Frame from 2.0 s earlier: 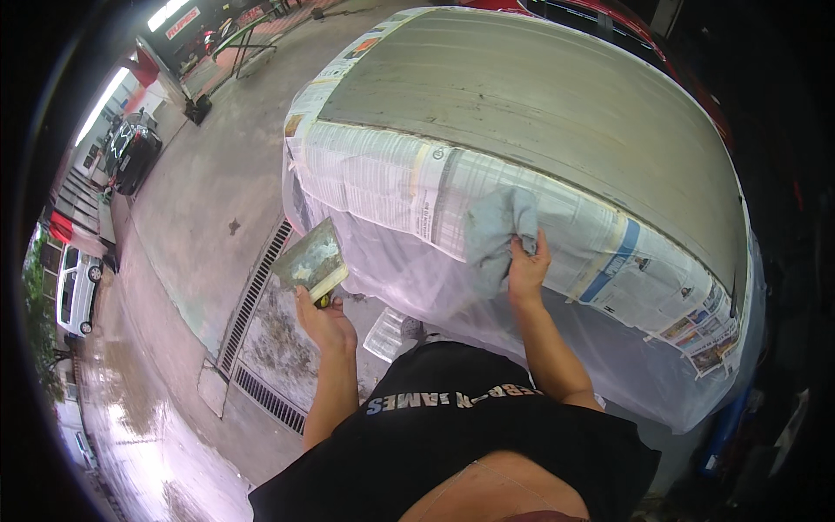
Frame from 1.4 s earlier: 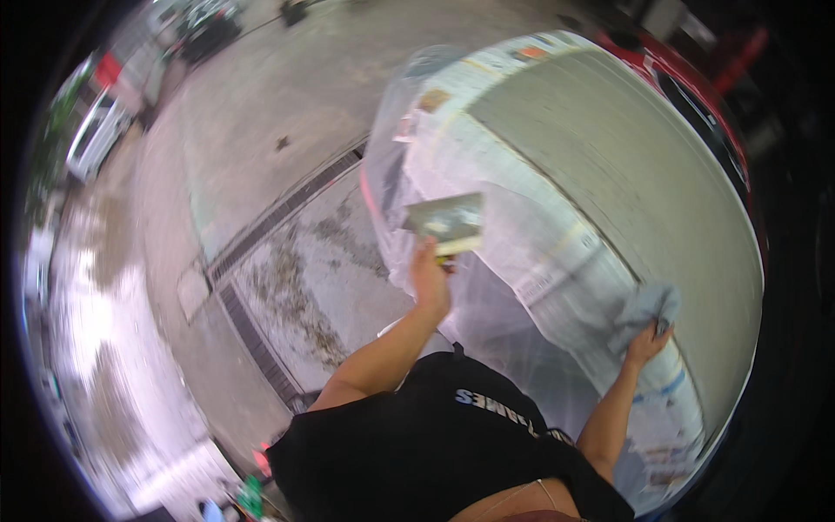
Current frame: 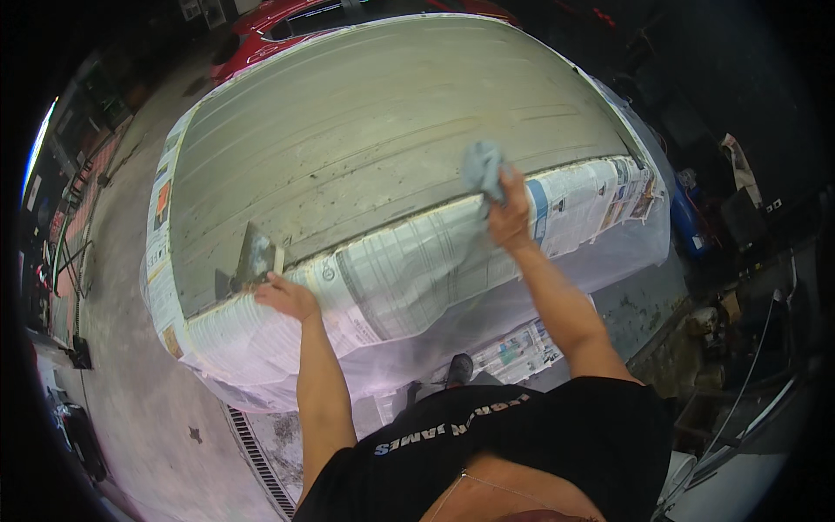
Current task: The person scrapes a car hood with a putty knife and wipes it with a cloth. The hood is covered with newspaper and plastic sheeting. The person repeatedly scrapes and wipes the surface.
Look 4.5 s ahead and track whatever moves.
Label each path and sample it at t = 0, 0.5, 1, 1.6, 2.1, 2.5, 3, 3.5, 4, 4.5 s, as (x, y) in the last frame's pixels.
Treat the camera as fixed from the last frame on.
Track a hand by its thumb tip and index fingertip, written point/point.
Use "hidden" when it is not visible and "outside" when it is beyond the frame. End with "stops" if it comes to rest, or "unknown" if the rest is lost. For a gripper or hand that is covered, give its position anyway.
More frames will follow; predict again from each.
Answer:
light blue cloth: (484, 171) (487, 142) (512, 117) (344, 170) (384, 169) (413, 123) (321, 155) (304, 184) (465, 107) (352, 135)
left hand: (268, 273)/(254, 280) (270, 277)/(252, 288) (269, 277)/(259, 288) (267, 274)/(262, 288) (276, 277)/(257, 286) (278, 275)/(265, 282) (276, 276)/(269, 283) (280, 275)/(276, 284) (280, 276)/(279, 286) (278, 280)/(259, 286)
right hand: (494, 191)/(498, 163) (485, 156)/(489, 137) (513, 119)/(519, 100) (352, 171)/(357, 151) (379, 181)/(372, 160) (413, 129)/(403, 110) (328, 146)/(328, 125) (307, 187)/(302, 171) (466, 91)/(468, 75) (361, 141)/(347, 123)

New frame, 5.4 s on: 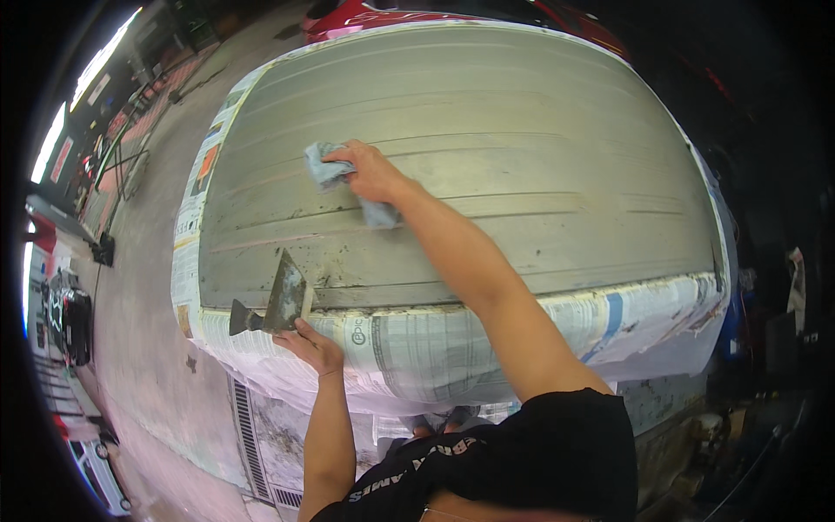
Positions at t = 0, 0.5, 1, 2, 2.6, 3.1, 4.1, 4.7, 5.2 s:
light blue cloth: (339, 172) (641, 192) (572, 165) (574, 195) (462, 149) (533, 170) (495, 240) stops
wide metal scraper with pale grip: (288, 292) (290, 295) (273, 292) (277, 288) (285, 286) (278, 291) (645, 350) (619, 339) (663, 228)
narrow putty knife with wooden handle: (257, 321) (254, 321) (239, 317) (246, 317) (256, 314) (251, 319) (641, 320) (592, 324) (435, 300)
left hand: (299, 320)/(277, 320) (298, 318)/(276, 317) (281, 313)/(277, 318) (284, 313)/(281, 313) (297, 311)/(295, 311) (289, 313)/(276, 309) (636, 349)/(639, 329) (602, 359)/(602, 355) (482, 294)/(464, 292)
right hand: (362, 172)/(342, 154) (628, 207)/(633, 186) (590, 174)/(609, 150) (586, 183)/(592, 166) (474, 149)/(473, 120) (567, 164)/(578, 141) (641, 332)/(627, 323) (611, 374)/(611, 350) (661, 226)/(657, 218)

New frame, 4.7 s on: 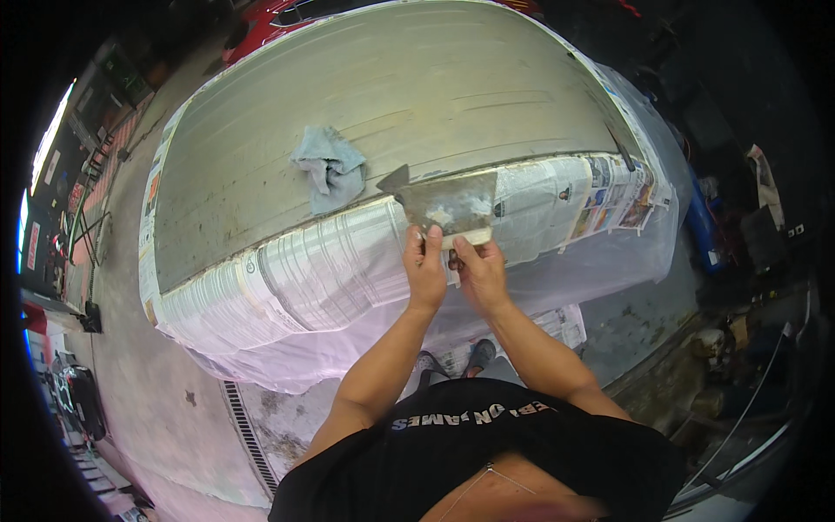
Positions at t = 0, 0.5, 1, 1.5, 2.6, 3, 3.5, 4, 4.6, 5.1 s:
wide metal scraper with pale grip: (450, 209) (504, 112) (469, 112) (440, 110) (564, 111) (533, 108) (548, 105) (541, 109) (567, 126) (569, 112)
narrow putty knife with wooden handle: (404, 197) (289, 221) (287, 227) stops
left hand: (433, 230)/(437, 229) (329, 209)/(313, 212) (331, 218)/(317, 220) (332, 218)/(318, 220) (324, 220)/(309, 225) (318, 223)/(302, 230) (316, 224)/(300, 232) (318, 223)/(300, 230) stops
right hand: (456, 247)/(455, 227) (497, 109)/(495, 106) (464, 105)/(465, 99) (430, 108)/(430, 104) (565, 103)/(567, 100) (544, 94)/(550, 85) (551, 97)/(554, 87) (549, 98)/(551, 90) (569, 118)/(571, 119) (564, 105)/(567, 105)

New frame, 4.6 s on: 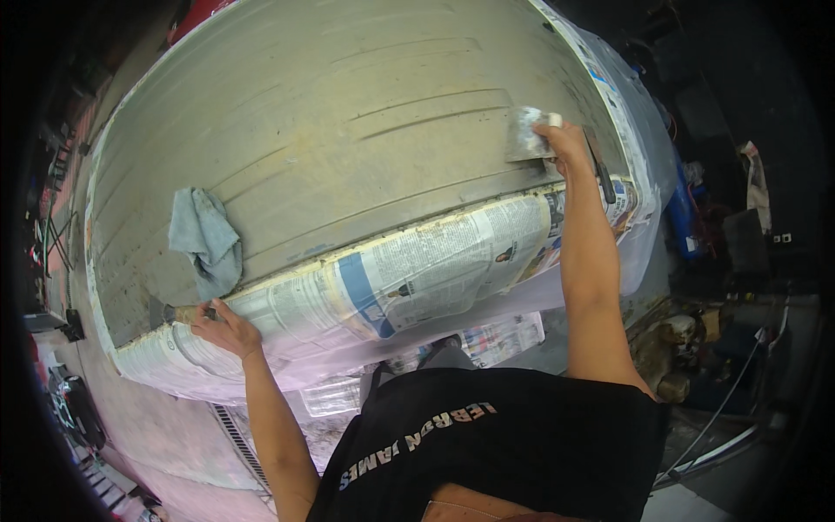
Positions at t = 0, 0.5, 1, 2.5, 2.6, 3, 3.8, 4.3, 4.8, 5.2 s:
wide metal scraper with pale grip: (531, 133) (536, 118) (500, 108) (500, 78) (498, 77) (485, 80) (503, 82) (551, 116) (488, 135) (411, 138)
right hand: (535, 124)/(539, 124) (529, 109)/(534, 107) (512, 106)/(524, 104) (500, 85)/(511, 72) (498, 85)/(507, 71) (489, 85)/(499, 72) (500, 88)/(515, 78) (553, 111)/(559, 109) (496, 133)/(500, 129) (432, 134)/(440, 126)

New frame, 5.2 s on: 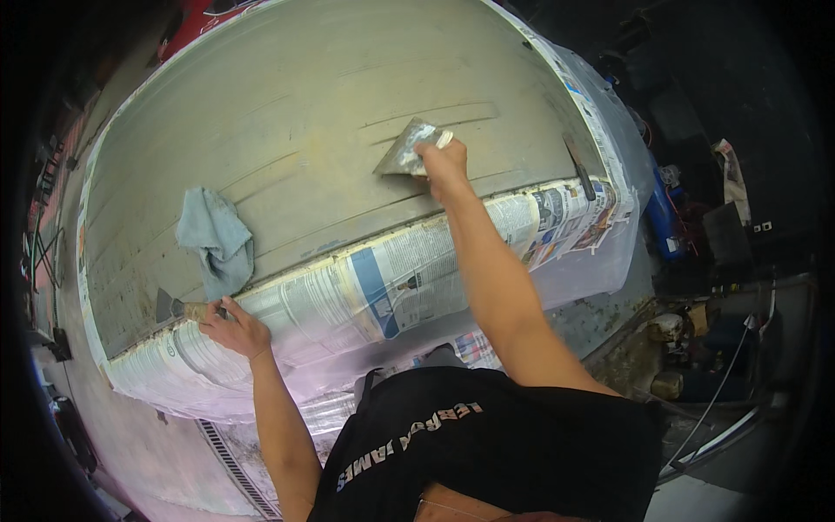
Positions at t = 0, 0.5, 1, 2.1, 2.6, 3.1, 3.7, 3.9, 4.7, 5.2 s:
wide metal scraper with pale grip: (411, 147) (489, 149) (468, 154) (484, 114) (481, 105) (510, 111) (474, 96) (482, 107) (469, 78) (472, 82)
right hand: (431, 143)/(437, 137) (492, 146)/(496, 139) (477, 147)/(477, 139) (486, 112)/(496, 105) (487, 108)/(500, 103) (505, 105)/(515, 101) (496, 96)/(474, 87) (513, 102)/(484, 102) (496, 82)/(472, 75) (490, 83)/(470, 73)

